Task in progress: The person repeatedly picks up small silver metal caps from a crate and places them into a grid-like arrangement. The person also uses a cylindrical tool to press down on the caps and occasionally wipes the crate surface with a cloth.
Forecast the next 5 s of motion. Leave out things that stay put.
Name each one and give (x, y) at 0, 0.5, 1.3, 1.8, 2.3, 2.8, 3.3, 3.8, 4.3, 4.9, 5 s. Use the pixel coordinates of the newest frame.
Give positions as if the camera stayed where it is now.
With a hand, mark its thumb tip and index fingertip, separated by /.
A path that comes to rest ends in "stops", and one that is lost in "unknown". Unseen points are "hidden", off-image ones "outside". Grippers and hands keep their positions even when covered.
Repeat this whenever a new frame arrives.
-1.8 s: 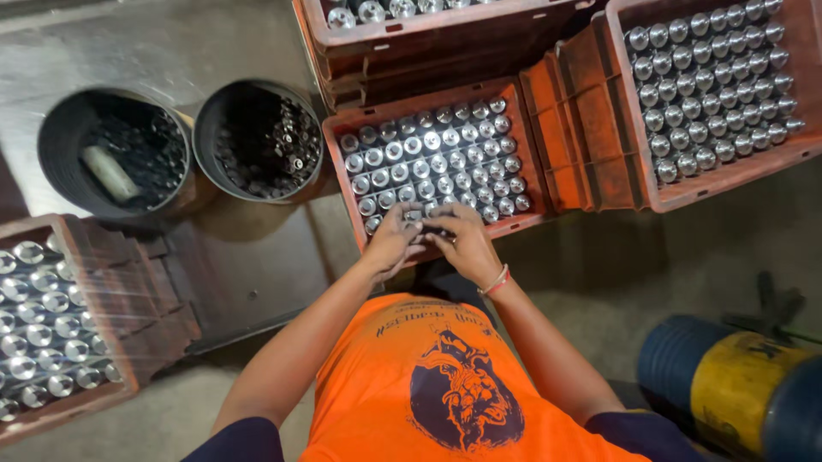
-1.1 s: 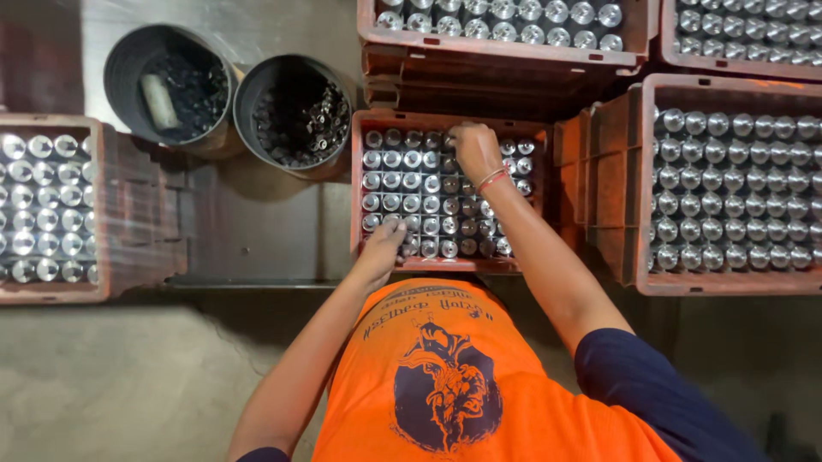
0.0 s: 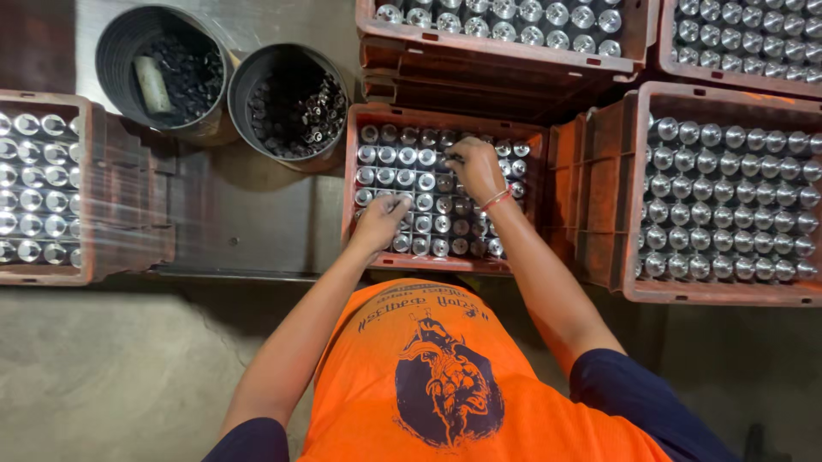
handful of small dark metal nuts: (397, 210) (405, 206) (402, 213) (407, 215) (415, 230) (399, 222) (448, 231) (441, 226) hidden hidden hidden
left hand: (410, 201)/(415, 203) (412, 209)/(400, 190) (405, 204)/(403, 189) (417, 208)/(415, 182) (418, 243)/(423, 218) (406, 227)/(404, 204) (426, 247)/(440, 220) (381, 194)/(354, 171) (217, 69)/(191, 55) (220, 73)/(208, 51) (226, 71)/(211, 53)
right hand: (440, 161)/(443, 149) (417, 184)/(430, 163) (432, 173)/(435, 170) (425, 209)/(425, 192) (440, 214)/(447, 205) (444, 189)/(442, 201) (433, 238)/(435, 228) (446, 233)/(445, 227) (447, 230)/(456, 215) (470, 220)/(483, 214) (472, 222)/(482, 217)

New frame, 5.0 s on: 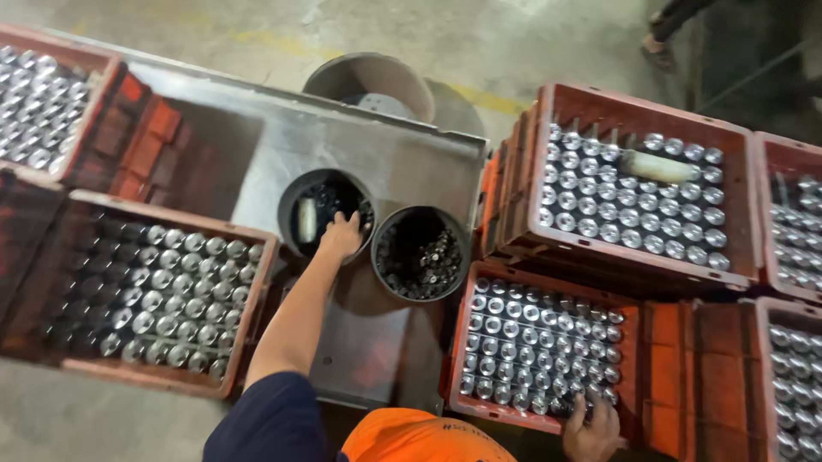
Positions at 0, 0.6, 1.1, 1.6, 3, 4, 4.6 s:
handful of small dark metal nuts: hidden hidden (358, 229) (336, 208) (548, 455) (514, 457) (525, 427)
left hand: (369, 222)/(356, 205) (371, 226)/(362, 207) (361, 238)/(360, 223) (346, 195)/(346, 198) (572, 439)/(562, 461) (520, 449)/(522, 459) (537, 403)/(536, 408)
right hand: (580, 389)/(591, 386) (583, 392)/(592, 389) (583, 388)/(590, 392) (581, 389)/(587, 388) (582, 454)/(583, 443) (553, 431)/(549, 426) (551, 423)/(552, 413)

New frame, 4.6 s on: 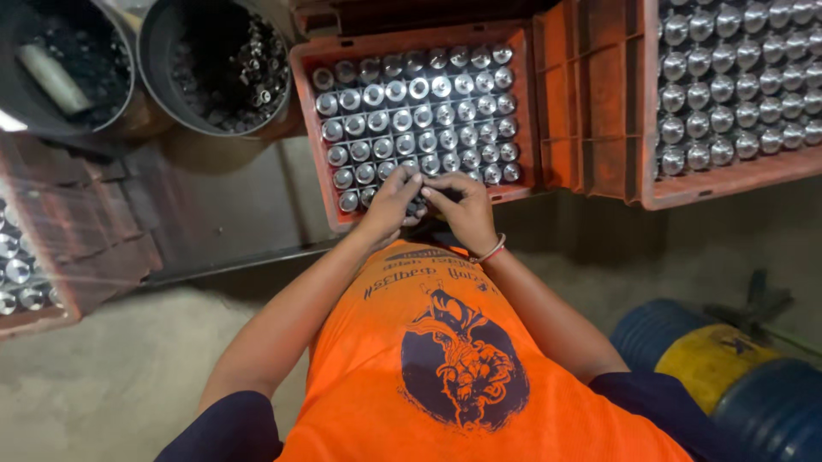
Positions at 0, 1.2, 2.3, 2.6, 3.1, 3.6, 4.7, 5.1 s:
handful of small dark metal nuts: (414, 205) (412, 222) (405, 207) (412, 214) (405, 207) (402, 190) (402, 195) (399, 173)
left hand: (419, 177)/(421, 183) (427, 183)/(423, 214) (417, 177)/(415, 201) (437, 195)/(427, 215) (411, 187)/(422, 197) (401, 168)/(403, 168) (403, 173)/(417, 171) (404, 156)/(415, 154)
right hand: (426, 192)/(426, 182) (450, 187)/(455, 175) (445, 165)/(452, 158) (438, 207)/(431, 188) (451, 139)/(449, 138) (440, 149)/(452, 133) (443, 119)/(442, 112) (428, 123)/(439, 105)

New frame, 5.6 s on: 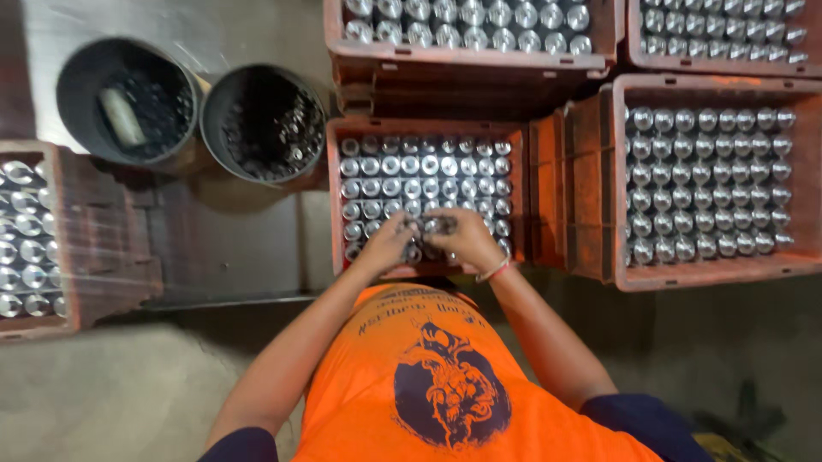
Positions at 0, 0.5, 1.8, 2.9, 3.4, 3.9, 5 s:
handful of small dark metal nuts: (411, 240) (400, 240) (412, 211) (396, 230) (418, 226) (409, 234) (416, 224)
left hand: (415, 225)/(417, 226) (408, 217)/(413, 220) (427, 188)/(424, 209) (404, 207)/(417, 209) (426, 196)/(430, 209) (416, 208)/(422, 221) (421, 200)/(426, 185)
right hand: (428, 239)/(425, 222) (454, 163)/(452, 159) (440, 177)/(441, 163) (443, 131)/(451, 135) (429, 214)/(436, 202) (477, 139)/(478, 131) (435, 201)/(435, 192)

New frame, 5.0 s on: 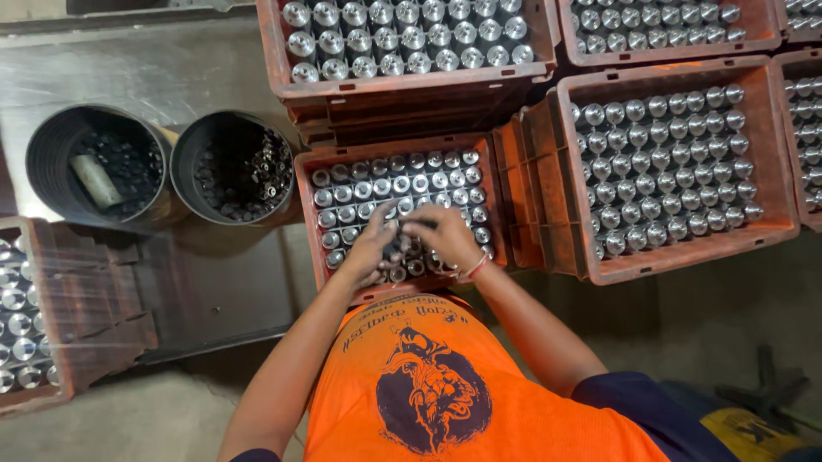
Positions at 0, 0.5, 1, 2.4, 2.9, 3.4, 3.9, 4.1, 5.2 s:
handful of small dark metal nuts: (393, 246) (368, 265) (369, 247) (391, 255) (407, 256) (399, 250) (407, 256) (401, 255) (415, 269)
left hand: (394, 223)/(398, 207) (373, 243)/(384, 245) (385, 235)/(380, 232) (405, 233)/(405, 248) (412, 234)/(420, 256) (409, 236)/(415, 235) (426, 251)/(423, 252) (412, 242)/(417, 244) (435, 262)/(427, 273)
right hand: (407, 223)/(407, 214) (426, 152)/(427, 151) (406, 190)/(418, 178) (439, 166)/(436, 176) (433, 236)/(432, 225) (435, 201)/(444, 197) (422, 262)/(422, 246) (446, 238)/(447, 227) (434, 270)/(441, 261)

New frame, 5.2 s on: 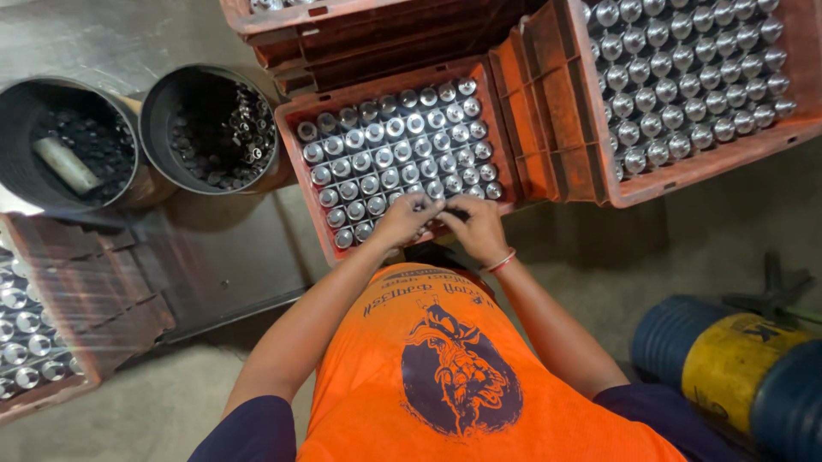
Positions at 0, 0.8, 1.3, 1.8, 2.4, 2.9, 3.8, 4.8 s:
handful of small dark metal nuts: (423, 213) (410, 213) (424, 220) (405, 219) (407, 219) (419, 205) (384, 203) (399, 175)
left hand: (442, 204)/(435, 216) (417, 188)/(426, 201) (431, 201)/(440, 211) (408, 201)/(423, 205) (417, 204)/(427, 206) (425, 192)/(432, 190) (388, 192)/(391, 186) (420, 169)/(415, 160)
right hand: (443, 212)/(449, 201) (446, 187)/(454, 174) (464, 208)/(463, 194) (459, 209)/(464, 197) (472, 208)/(462, 203) (438, 198)/(437, 184) (441, 83)/(448, 86) (421, 177)/(416, 160)

